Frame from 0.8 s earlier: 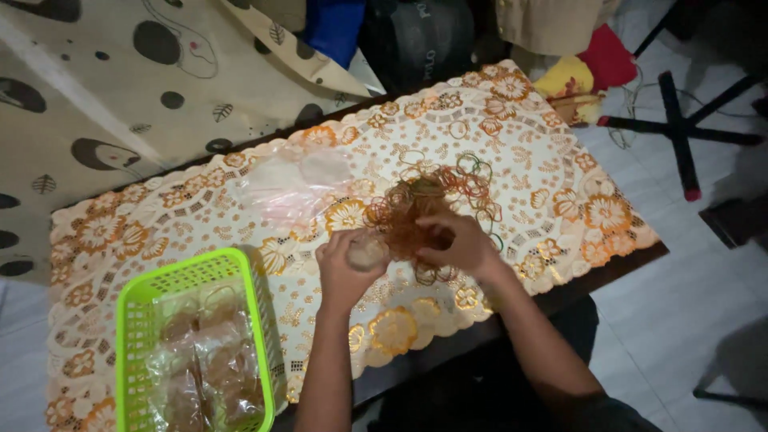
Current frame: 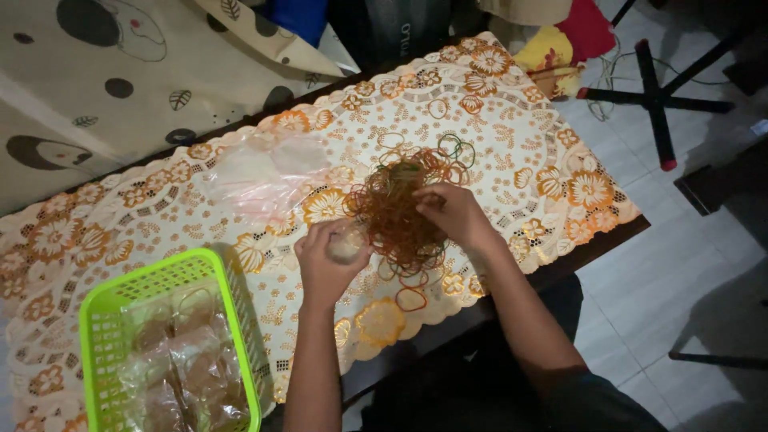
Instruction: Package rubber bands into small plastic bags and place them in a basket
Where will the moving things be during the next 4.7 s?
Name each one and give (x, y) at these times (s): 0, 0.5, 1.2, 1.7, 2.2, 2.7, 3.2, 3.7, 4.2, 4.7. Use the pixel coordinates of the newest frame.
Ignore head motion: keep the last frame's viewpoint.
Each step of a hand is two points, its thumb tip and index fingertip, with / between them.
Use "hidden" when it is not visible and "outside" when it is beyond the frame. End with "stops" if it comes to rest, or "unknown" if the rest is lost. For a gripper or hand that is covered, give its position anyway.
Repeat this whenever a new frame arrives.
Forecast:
small clear plastic bag: (347, 244) (344, 242) (343, 241) (347, 246) (355, 247) (331, 243) (322, 236) (326, 241) (320, 247) (322, 247)
left hand: (374, 251)/(348, 223) (370, 250)/(343, 222) (369, 251)/(343, 221) (373, 254)/(348, 225) (381, 259)/(358, 227) (313, 245)/(329, 212) (312, 233)/(328, 205) (308, 235)/(335, 214) stops
right hand: (416, 210)/(413, 196) (417, 255)/(419, 223) (428, 223)/(424, 190) (469, 206)/(467, 189) (463, 185)/(462, 180) (359, 212)/(362, 204) (354, 210)/(348, 204) (359, 207)/(353, 201) (379, 229)/(373, 226) (382, 264)/(376, 259)

